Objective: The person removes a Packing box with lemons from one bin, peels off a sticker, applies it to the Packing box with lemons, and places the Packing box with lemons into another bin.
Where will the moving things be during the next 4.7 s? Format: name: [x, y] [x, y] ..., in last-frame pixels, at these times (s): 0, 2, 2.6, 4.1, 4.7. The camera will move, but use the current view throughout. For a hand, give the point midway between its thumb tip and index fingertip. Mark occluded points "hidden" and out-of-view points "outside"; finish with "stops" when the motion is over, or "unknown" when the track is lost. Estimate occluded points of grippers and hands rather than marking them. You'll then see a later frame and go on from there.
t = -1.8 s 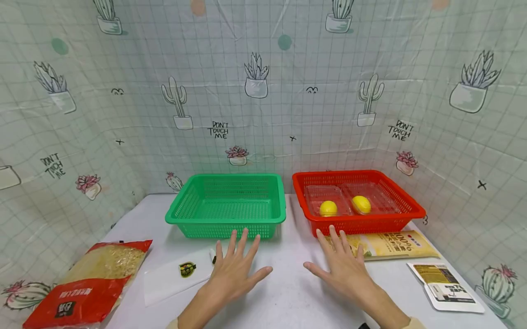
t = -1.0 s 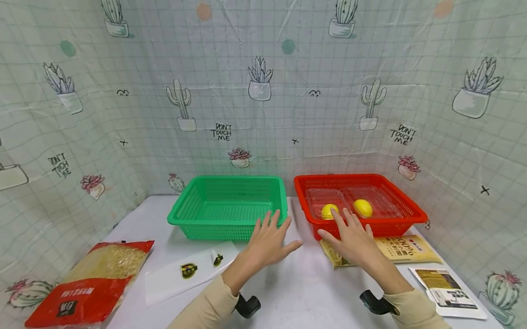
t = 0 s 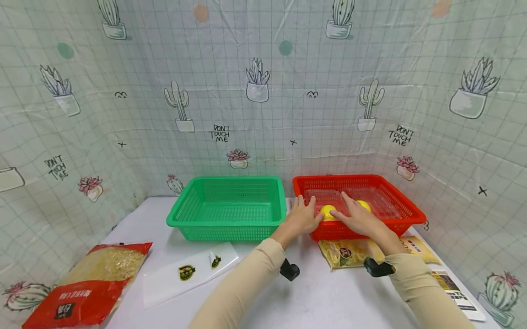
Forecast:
clear plastic box with lemon: [326, 202] [327, 200] [331, 199] [322, 195] [315, 202]
left hand: [319, 204] [334, 206] [333, 202] [308, 185] [296, 193]
right hand: [336, 202] [340, 201] [343, 199] [339, 187] [332, 190]

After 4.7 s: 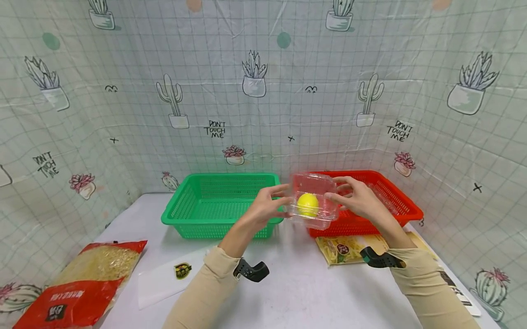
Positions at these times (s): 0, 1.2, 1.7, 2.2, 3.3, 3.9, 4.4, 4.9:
clear plastic box with lemon: [313, 200] [292, 233] [286, 247] [280, 257] [273, 262] stops
left hand: [294, 191] [264, 219] [261, 228] [258, 231] [251, 234] [241, 234] [218, 244] [218, 252]
right hand: [330, 188] [317, 218] [313, 234] [309, 246] [302, 248] [300, 247] [296, 251] [296, 249]

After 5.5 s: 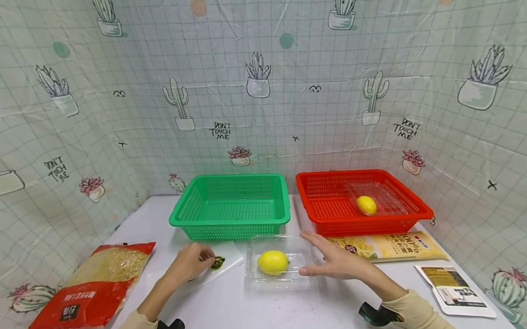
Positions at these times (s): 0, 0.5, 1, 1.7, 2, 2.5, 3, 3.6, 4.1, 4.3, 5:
black and gold sticker: [217, 262] [216, 261] [210, 260] [227, 249] [241, 246] [270, 245] [279, 249] stops
left hand: [217, 259] [214, 258] [215, 255] [231, 247] [245, 243] [273, 242] [283, 244] [278, 243] stops

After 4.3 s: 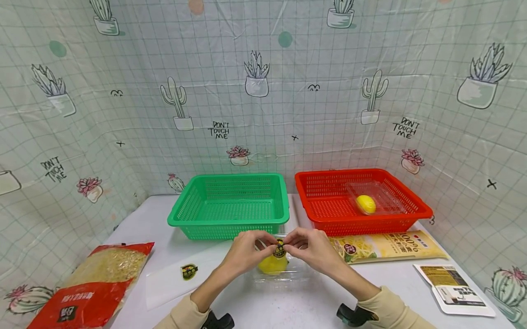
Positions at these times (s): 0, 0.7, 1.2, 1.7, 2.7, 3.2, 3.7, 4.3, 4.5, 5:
right hand: [285, 245] [286, 244] [287, 245] [288, 246] [287, 246] [284, 246] [288, 249] [289, 256] [289, 259] [289, 246]

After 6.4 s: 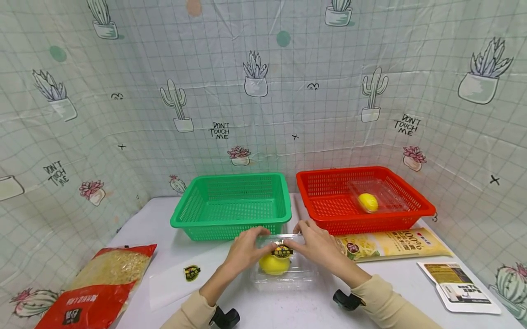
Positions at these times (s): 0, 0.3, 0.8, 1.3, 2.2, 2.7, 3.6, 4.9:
clear plastic box with lemon: [282, 262] [282, 262] [282, 262] [282, 263] [278, 252] [273, 228] [263, 201] [257, 196]
black and gold sticker: [282, 251] [282, 251] [282, 251] [283, 252] [278, 241] [269, 218] [258, 189] [253, 188]
left hand: [275, 238] [273, 237] [260, 241] [259, 236] [256, 230] [248, 215] [246, 196] [244, 193]
right hand: [291, 238] [292, 238] [306, 245] [309, 266] [310, 247] [305, 219] [292, 180] [270, 195]

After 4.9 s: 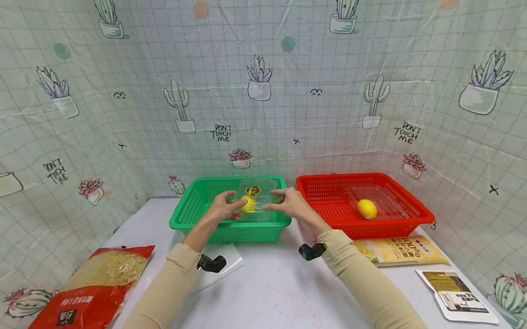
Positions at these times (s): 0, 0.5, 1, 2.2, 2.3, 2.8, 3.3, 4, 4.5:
clear plastic box with lemon: [376, 203] [376, 203] [376, 203] [376, 203] [376, 203] [376, 203] [376, 203] [372, 202] [360, 203]
black and gold sticker: [253, 191] [256, 197] [256, 201] stops
left hand: [244, 196] [246, 205] [247, 211] [258, 202] [265, 200] [302, 204] [336, 210] [341, 209] [342, 212]
right hand: [270, 198] [270, 208] [271, 212] [285, 202] [294, 201] [349, 204] [380, 204] [383, 203] [372, 208]

